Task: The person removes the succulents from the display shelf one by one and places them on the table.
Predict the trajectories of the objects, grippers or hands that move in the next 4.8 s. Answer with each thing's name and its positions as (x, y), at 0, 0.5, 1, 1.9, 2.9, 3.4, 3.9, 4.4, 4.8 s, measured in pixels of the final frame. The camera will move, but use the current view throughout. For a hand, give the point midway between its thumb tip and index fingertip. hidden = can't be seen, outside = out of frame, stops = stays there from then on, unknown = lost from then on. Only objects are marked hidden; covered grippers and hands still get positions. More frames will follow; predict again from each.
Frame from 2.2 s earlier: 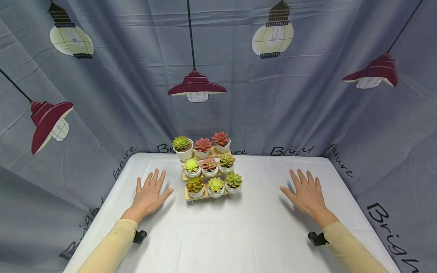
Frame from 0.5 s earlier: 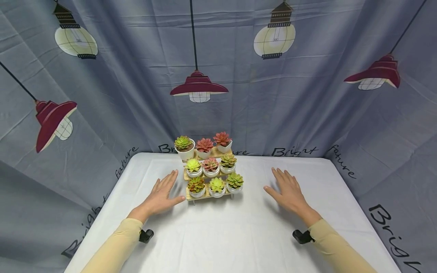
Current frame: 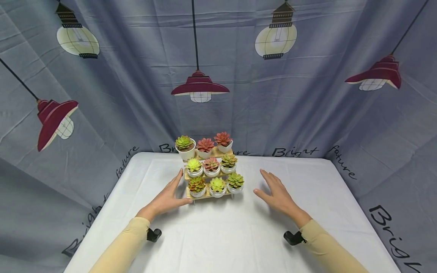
green succulent in white pot: (236, 183) (236, 183) (236, 183) (236, 183) (235, 182) (236, 182) (235, 182) (237, 182) (249, 178)

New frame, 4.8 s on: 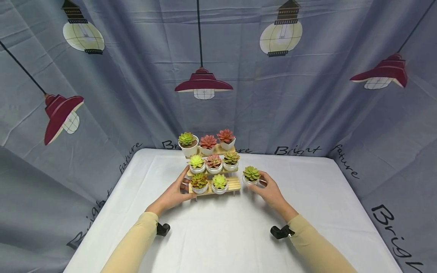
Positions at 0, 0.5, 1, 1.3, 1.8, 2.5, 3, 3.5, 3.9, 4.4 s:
green succulent in white pot: (251, 176) (266, 171) stops
right hand: (256, 179) (271, 172) (271, 172) (272, 173) (271, 172) (271, 173) (272, 174) (285, 173) (281, 172) (260, 176)

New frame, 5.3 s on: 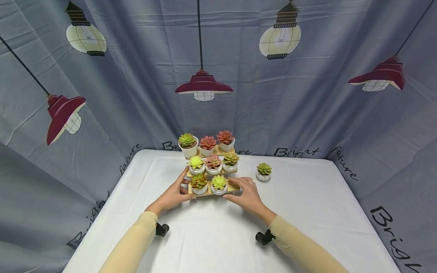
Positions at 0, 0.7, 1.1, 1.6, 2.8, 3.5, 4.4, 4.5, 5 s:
light green succulent in white pot: (219, 184) (219, 184) (219, 185) (219, 184) (220, 186) (231, 189) (251, 187) (254, 186) (270, 182)
right hand: (230, 187) (225, 187) (225, 187) (224, 187) (225, 188) (236, 191) (258, 188) (260, 188) (276, 183)

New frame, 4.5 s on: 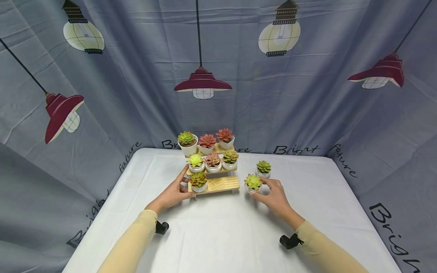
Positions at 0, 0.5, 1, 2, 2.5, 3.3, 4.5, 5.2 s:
light green succulent in white pot: (253, 184) (269, 179) (283, 177) (288, 172) stops
right hand: (260, 186) (275, 181) (290, 179) (295, 174) (295, 174) (295, 175) (295, 175) (307, 172)

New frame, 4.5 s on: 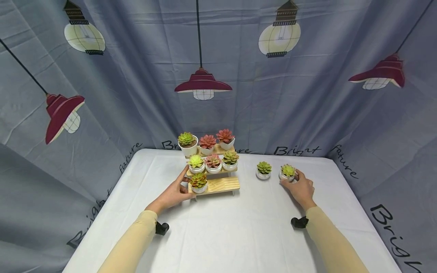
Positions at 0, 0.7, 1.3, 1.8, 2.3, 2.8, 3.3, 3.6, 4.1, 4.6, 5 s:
right hand: (295, 176) (308, 173) (274, 172) (252, 177) (238, 183) (225, 188) (216, 188) (210, 186) (205, 185) stops

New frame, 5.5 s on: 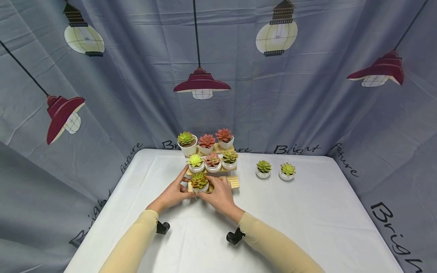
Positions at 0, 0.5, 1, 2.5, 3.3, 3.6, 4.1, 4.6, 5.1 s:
red-green succulent in white pot: (199, 183) (207, 188) (222, 188) (303, 171) (314, 169) stops
right hand: (205, 185) (213, 190) (228, 190) (310, 174) (321, 173) (321, 173) (321, 176) stops

